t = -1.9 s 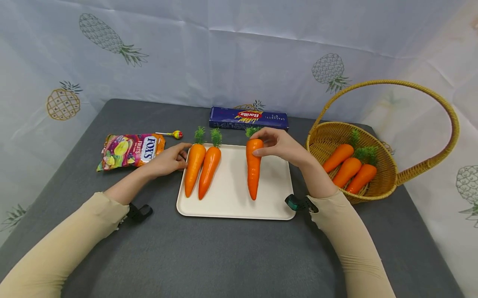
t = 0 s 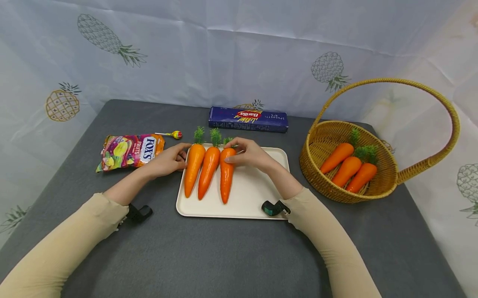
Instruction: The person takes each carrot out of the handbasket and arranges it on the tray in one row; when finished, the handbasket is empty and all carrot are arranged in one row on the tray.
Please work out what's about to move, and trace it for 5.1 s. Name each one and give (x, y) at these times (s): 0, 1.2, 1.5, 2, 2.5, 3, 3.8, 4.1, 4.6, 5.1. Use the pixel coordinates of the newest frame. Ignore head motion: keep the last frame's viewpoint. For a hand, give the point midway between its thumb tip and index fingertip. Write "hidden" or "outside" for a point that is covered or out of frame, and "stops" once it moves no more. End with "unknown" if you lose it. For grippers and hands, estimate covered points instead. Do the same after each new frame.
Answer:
right hand: (224, 155) (222, 156) (223, 156) (230, 151) (250, 134) (279, 115) (324, 112) (336, 116) (347, 122) (354, 128)

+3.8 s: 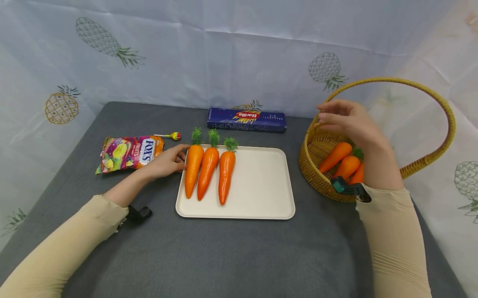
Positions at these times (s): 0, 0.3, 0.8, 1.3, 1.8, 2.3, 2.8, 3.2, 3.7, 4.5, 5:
right hand: (322, 112) (333, 115) (344, 121) (351, 128) (347, 136) (345, 137) (341, 143) (338, 144) (337, 144) (333, 144) (333, 143)

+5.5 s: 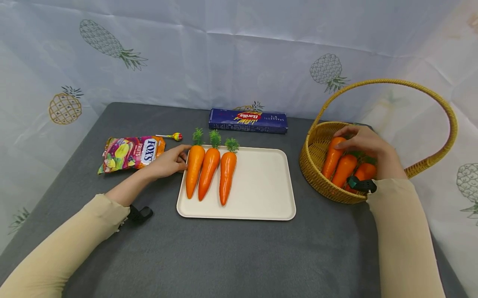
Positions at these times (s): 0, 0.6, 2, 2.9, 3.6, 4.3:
orange toy carrot: (333, 156) (330, 154) (303, 153) (262, 168) (247, 176) (244, 177)
right hand: (337, 141) (334, 140) (309, 132) (264, 148) (246, 157) (243, 159)

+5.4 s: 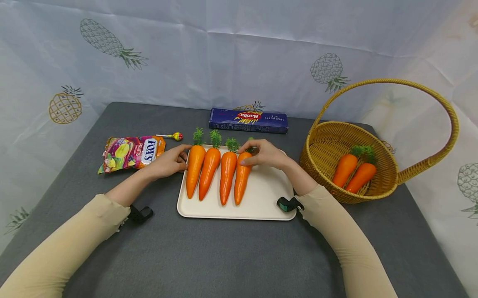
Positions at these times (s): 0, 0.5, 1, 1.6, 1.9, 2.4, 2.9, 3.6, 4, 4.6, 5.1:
right hand: (239, 159) (239, 156) (243, 153) (266, 130) (282, 119) (311, 110) (337, 108) (355, 119) (356, 131) (356, 145) (355, 155)

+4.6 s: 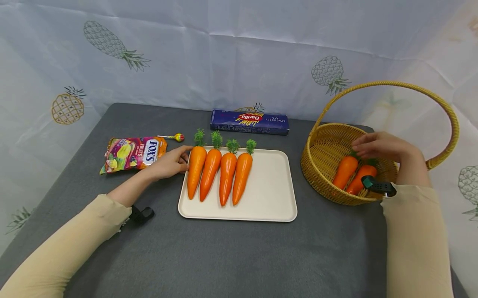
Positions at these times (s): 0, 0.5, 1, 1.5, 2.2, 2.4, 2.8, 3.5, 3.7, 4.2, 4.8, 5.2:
orange toy carrot: (345, 171) (345, 171) (340, 170) (340, 170) (338, 169) (338, 169) (338, 167) (340, 163) (342, 159) (347, 142) (320, 153) (299, 160)
right hand: (356, 147) (355, 157) (351, 159) (345, 163) (342, 162) (342, 160) (343, 159) (347, 151) (349, 141) (357, 126) (326, 132) (305, 138)

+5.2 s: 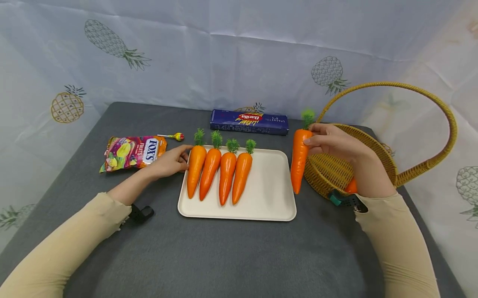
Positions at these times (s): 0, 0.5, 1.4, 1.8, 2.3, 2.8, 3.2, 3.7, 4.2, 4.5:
orange toy carrot: (300, 158) (280, 164) (263, 172) (260, 174) (257, 179) stops
right hand: (305, 137) (285, 144) (266, 155) (263, 159) (260, 163) (260, 164) (260, 162) (260, 162) (264, 159) (267, 157)

